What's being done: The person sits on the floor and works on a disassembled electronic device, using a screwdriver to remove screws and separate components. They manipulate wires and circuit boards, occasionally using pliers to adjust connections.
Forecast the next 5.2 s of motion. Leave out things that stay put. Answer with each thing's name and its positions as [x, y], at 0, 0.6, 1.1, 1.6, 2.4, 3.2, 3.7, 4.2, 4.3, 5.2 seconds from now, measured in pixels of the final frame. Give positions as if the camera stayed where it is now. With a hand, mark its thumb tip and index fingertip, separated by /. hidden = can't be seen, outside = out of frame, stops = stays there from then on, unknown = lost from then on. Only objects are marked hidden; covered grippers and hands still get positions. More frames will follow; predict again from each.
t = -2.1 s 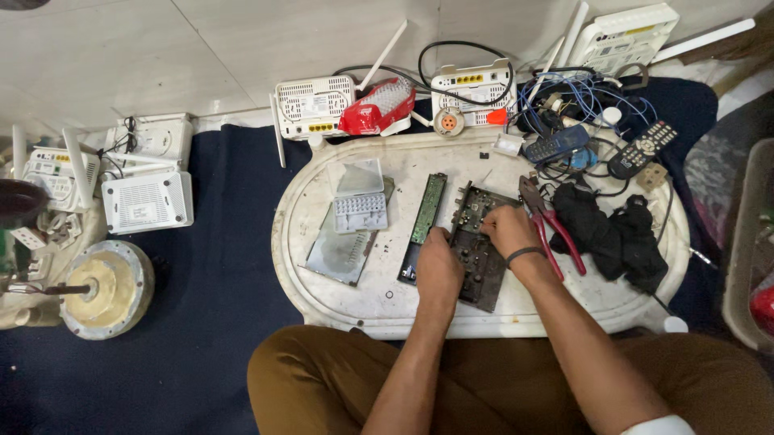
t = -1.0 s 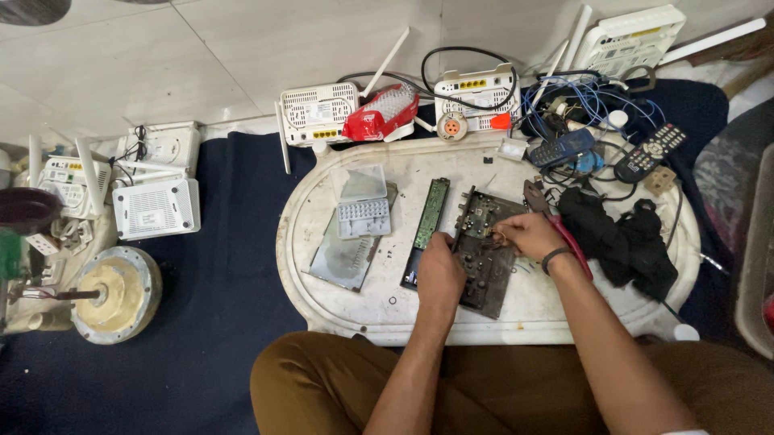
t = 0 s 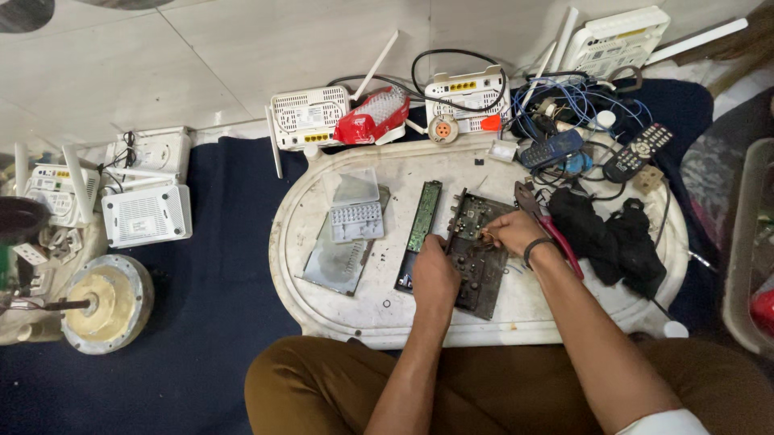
black front panel with green circuit strip: [418, 234] [418, 234] [418, 234] [418, 234] [418, 234] [418, 226] [422, 226] [423, 229] [424, 229] [452, 228]
small green screwdriver: hidden hidden [499, 237] [496, 232] [527, 251] [531, 242] stops
left hand: [443, 258]/[441, 244] [441, 261]/[441, 245] [446, 257]/[440, 245] [447, 256]/[440, 244] [439, 240]/[434, 241] [412, 254]/[394, 245] [406, 244]/[397, 246] [415, 244]/[413, 240] [416, 245]/[411, 239] [461, 270]/[444, 244]
right hand: [486, 230]/[487, 237] [484, 230]/[486, 237] [491, 227]/[485, 238] [482, 231]/[483, 234] [510, 249]/[515, 226] [481, 297]/[481, 272] [481, 294]/[480, 271] [480, 289]/[480, 270] [480, 287]/[479, 269] [477, 276]/[474, 253]

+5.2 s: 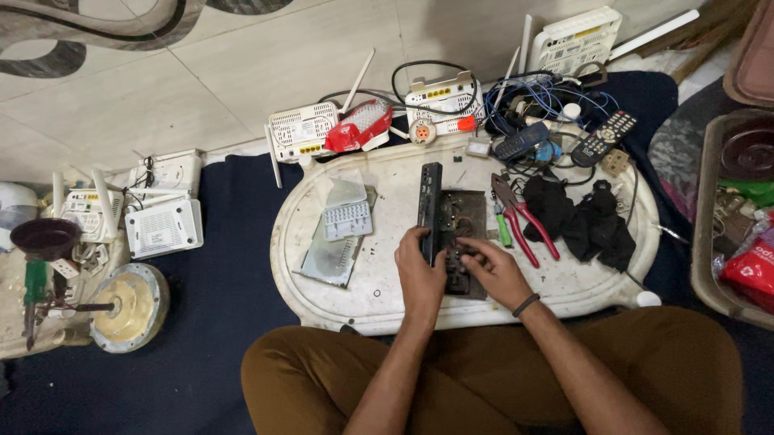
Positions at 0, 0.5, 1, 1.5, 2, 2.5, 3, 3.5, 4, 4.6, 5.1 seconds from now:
dark metal chassis with circuit board: [457, 242] [455, 240] [456, 239] [462, 241] [463, 241] [463, 241] [463, 241] [466, 244] [479, 241] [489, 233] [510, 223]
black front panel with green circuit strip: [429, 215] [418, 213] [426, 215] [447, 217] [457, 220] [461, 228] [483, 214] [487, 212] [468, 214] [493, 206] [534, 190]
grey flat ribbon cable: hidden hidden hidden hidden hidden hidden [417, 246] [425, 244] [442, 239] stops
left hand: [442, 253]/[424, 230] [426, 248]/[404, 223] [441, 256]/[415, 223] [452, 266]/[449, 227] [476, 277]/[475, 223] [438, 252]/[437, 216] [419, 255]/[402, 237] [417, 240]/[421, 236] [431, 234]/[436, 233] [399, 232]/[410, 231] [419, 242]/[412, 233]
right hand: [462, 260]/[459, 240] [451, 299]/[449, 260] [456, 271]/[456, 247] [469, 250]/[468, 221] [473, 236]/[463, 244] [470, 243]/[463, 230] [499, 230]/[488, 229] [481, 236]/[477, 236] [465, 254]/[472, 239] [484, 242]/[484, 228] [526, 228]/[519, 214]

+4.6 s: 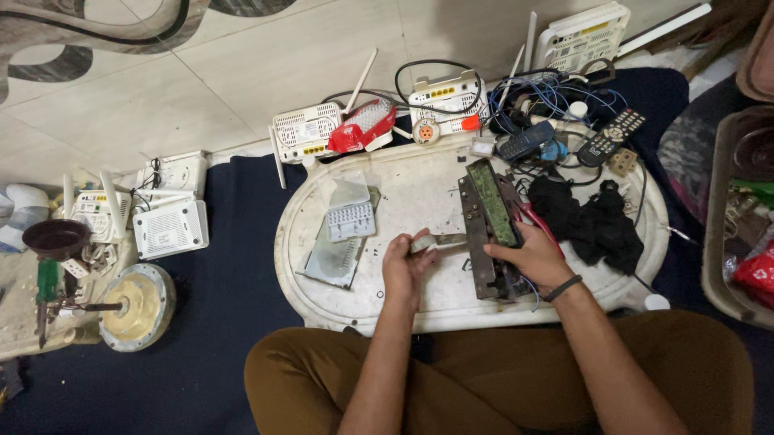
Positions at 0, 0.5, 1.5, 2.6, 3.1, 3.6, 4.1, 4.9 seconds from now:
dark metal chassis with circuit board: [491, 239] [513, 229] [428, 234] [430, 252] [438, 258] stops
black front panel with green circuit strip: [496, 211] [539, 195] [435, 239] [612, 197] [601, 196] [518, 208] [465, 228] [474, 224]
grey flat ribbon cable: [440, 242] [445, 245] [399, 262] [520, 207] [505, 253] [479, 245] [440, 235] [447, 246]
left hand: [403, 237]/[414, 236] [423, 248]/[416, 238] [421, 246]/[436, 234] [410, 253]/[411, 233] [417, 252]/[405, 236] [473, 263]/[468, 239] [444, 240]/[444, 236] [426, 233]/[424, 230]
right hand: [487, 248]/[488, 234] [530, 234]/[523, 219] [444, 277]/[441, 258] [557, 202]/[578, 192] [537, 212]/[557, 199] [489, 236]/[497, 218] [459, 260]/[470, 243] [478, 250]/[487, 238]

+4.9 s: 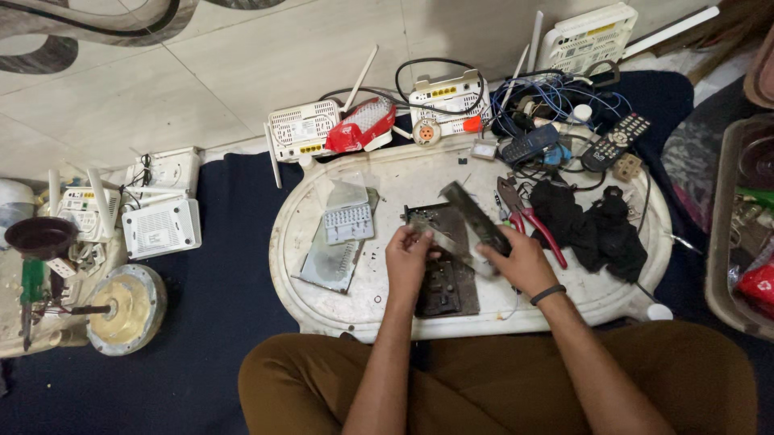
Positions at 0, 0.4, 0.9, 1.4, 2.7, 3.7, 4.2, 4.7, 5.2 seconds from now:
grey flat ribbon cable: [450, 245] [433, 244] [428, 240] [446, 243] [440, 226] [436, 229] stops
left hand: [428, 232]/[426, 229] [404, 231]/[404, 223] [415, 231]/[423, 227] [424, 233]/[429, 220] [427, 221]/[428, 217] [424, 225]/[421, 223] stops
right hand: [482, 250]/[491, 237] [491, 248]/[499, 220] [494, 255]/[499, 223] [460, 262]/[465, 240] [445, 226]/[453, 223] [440, 230]/[445, 230] [439, 228]/[444, 228] [441, 231]/[455, 232] [441, 233]/[448, 236]

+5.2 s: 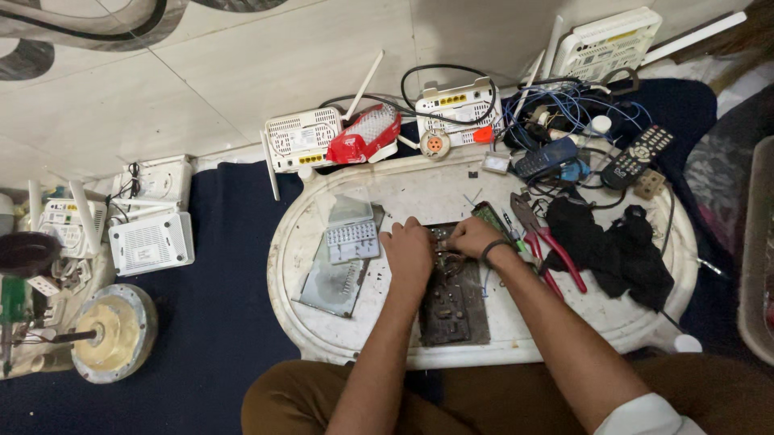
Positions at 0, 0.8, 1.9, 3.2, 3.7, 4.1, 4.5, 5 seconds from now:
grey flat ribbon cable: [441, 245] [442, 247] hidden [438, 251] [454, 241] [465, 258] [466, 266] [465, 267]
left hand: [425, 241]/[426, 242] [421, 233]/[422, 233] [426, 235]/[425, 233] [437, 253]/[432, 248] [446, 246]/[442, 235] [456, 262]/[459, 254] [455, 269]/[458, 263] [457, 261]/[455, 267]
right hand: [447, 246]/[454, 249] [455, 240]/[462, 241] [454, 243]/[461, 239] [445, 252]/[458, 249] [455, 247]/[462, 238] [469, 264]/[468, 257] [466, 273]/[468, 267] [464, 271]/[466, 265]

